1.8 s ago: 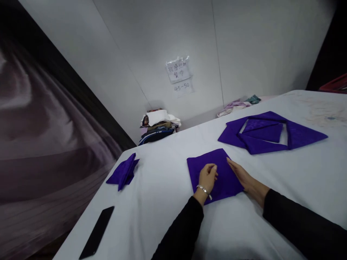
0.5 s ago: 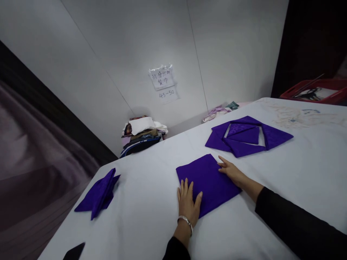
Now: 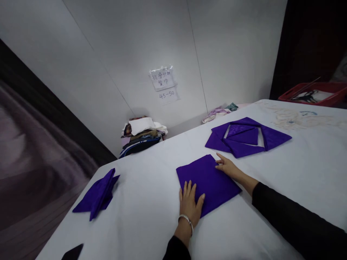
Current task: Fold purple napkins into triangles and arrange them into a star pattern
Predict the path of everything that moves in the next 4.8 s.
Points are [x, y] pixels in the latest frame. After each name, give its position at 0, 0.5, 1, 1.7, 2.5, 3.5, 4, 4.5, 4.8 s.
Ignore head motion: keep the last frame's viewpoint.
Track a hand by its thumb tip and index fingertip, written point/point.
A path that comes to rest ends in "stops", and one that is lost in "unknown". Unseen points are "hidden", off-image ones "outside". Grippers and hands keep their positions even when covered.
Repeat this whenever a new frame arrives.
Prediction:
purple cloth napkin: [208, 183] [208, 182] [208, 184] [204, 184] [206, 188] [208, 182] [205, 181] [197, 189] [194, 195]
right hand: [216, 167]/[216, 153] [216, 164]/[212, 153] [226, 178]/[222, 163] [217, 203]/[208, 187] [177, 181]/[173, 172] [212, 161]/[209, 155] [234, 199]/[221, 183] [222, 213]/[211, 213] [214, 228]/[198, 227]

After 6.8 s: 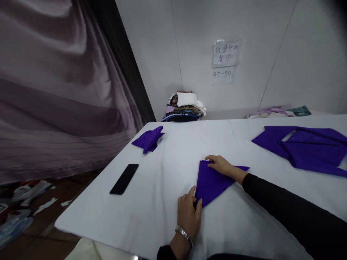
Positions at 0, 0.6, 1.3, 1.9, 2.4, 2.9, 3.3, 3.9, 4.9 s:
purple cloth napkin: [214, 181] [212, 181] [217, 175] [218, 173] [216, 173] [212, 178] [212, 180] [215, 175] [214, 174]
left hand: [198, 200]/[195, 188] [196, 200]/[194, 188] [217, 184]/[210, 171] [217, 183]/[208, 169] [217, 183]/[209, 169] [199, 192]/[194, 178] [192, 208]/[188, 192] [219, 189]/[206, 172] [197, 175]/[205, 169]
right hand: [209, 165]/[204, 159] [207, 164]/[204, 159] [207, 163]/[204, 156] [221, 158]/[219, 150] [217, 173]/[211, 162] [213, 181]/[207, 168] [213, 182]/[207, 168] [213, 181]/[207, 167] [207, 192]/[199, 188]

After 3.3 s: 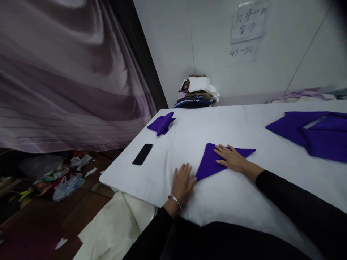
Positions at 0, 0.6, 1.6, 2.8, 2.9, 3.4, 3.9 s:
purple cloth napkin: [216, 160] [218, 156] [218, 156] [227, 160] stops
left hand: [195, 180]/[193, 168] [221, 168]/[211, 154] [202, 155]/[211, 151] [209, 161]/[211, 157] stops
right hand: [217, 162]/[212, 150] [216, 161]/[212, 150] [210, 170]/[203, 165] [237, 152]/[234, 145] [237, 151]/[235, 143] [236, 148]/[234, 140] [236, 144]/[235, 138]

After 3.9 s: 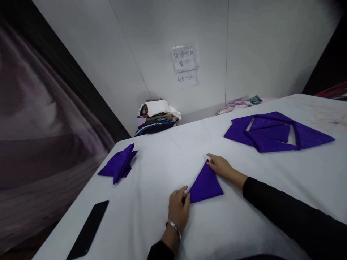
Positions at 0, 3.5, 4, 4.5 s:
right hand: [208, 162]/[206, 155] [193, 174]/[191, 164] stops

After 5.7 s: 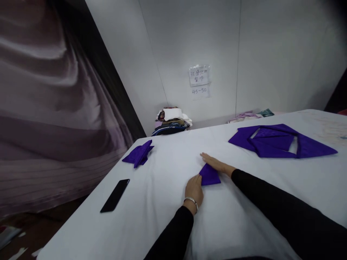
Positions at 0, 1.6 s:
purple cloth napkin: [209, 176] [189, 165]
left hand: [198, 187]/[202, 176] [198, 174]/[194, 163]
right hand: [204, 161]/[200, 156] [196, 175]/[194, 162]

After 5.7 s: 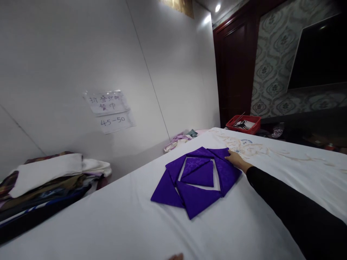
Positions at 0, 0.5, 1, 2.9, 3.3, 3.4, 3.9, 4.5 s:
right hand: [225, 157]/[225, 151] [227, 158]/[226, 154] outside unknown

